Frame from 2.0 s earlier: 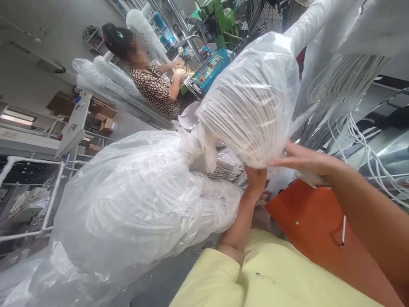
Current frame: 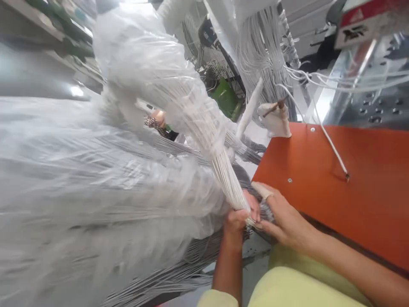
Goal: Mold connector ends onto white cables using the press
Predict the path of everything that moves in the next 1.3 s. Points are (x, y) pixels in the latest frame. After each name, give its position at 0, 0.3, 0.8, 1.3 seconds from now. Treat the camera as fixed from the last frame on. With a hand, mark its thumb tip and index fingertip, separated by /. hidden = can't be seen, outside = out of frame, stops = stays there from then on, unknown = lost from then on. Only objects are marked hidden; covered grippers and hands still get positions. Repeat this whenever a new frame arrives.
large bundle of white cables: (208, 141) (238, 168) (263, 162) (277, 159)
left hand: (246, 214)/(249, 210) (270, 241)/(273, 229) unknown
right hand: (261, 227)/(253, 195) outside/(279, 257) unknown

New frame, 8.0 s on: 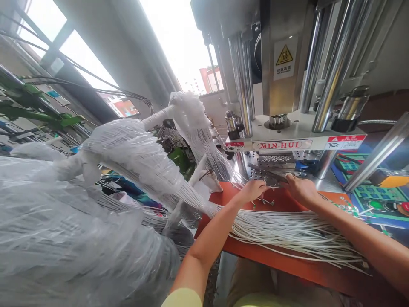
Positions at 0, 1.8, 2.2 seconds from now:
few white cables with molded ends: (249, 189) (244, 187) (241, 186)
dark metal mold fixture bar: (275, 177) (284, 186) (278, 185)
left hand: (268, 187)/(264, 194) (268, 177)/(271, 186) (265, 170)/(272, 173)
right hand: (284, 183)/(287, 182) (297, 194)/(299, 193) (267, 199)/(270, 200)

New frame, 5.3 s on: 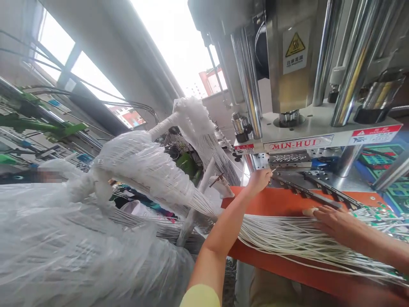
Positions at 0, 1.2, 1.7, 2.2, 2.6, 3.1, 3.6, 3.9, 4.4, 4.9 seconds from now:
few white cables with green connector boards: hidden (295, 202) (280, 241) (281, 282) (283, 277) (286, 266) (280, 264) (280, 266) (284, 267) (284, 266)
dark metal mold fixture bar: (307, 193) (307, 193) (307, 193) (307, 193) (307, 193) (301, 184) (307, 191) (313, 206) (308, 205) (306, 203)
left hand: (270, 173)/(272, 179) (299, 207)/(300, 211) (279, 246)/(277, 261) (330, 247)/(321, 227) (314, 217)/(319, 227) (300, 201)/(298, 205) (299, 203)/(300, 203) (303, 211)/(302, 211) (298, 221)/(314, 219) (297, 221)/(314, 218)
right hand: (316, 220)/(309, 219) (310, 200)/(309, 200) unknown

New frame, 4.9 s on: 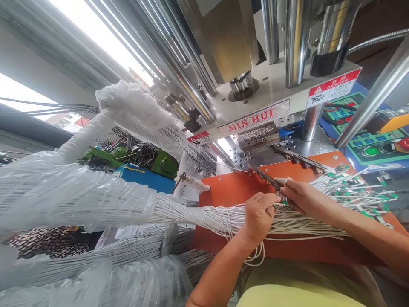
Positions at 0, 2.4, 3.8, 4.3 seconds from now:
dark metal mold fixture bar: (275, 185) (266, 183) (272, 183) (273, 184)
left hand: (267, 206)/(283, 200) (263, 191)/(267, 191) (254, 197)/(253, 190) (250, 193)/(256, 193)

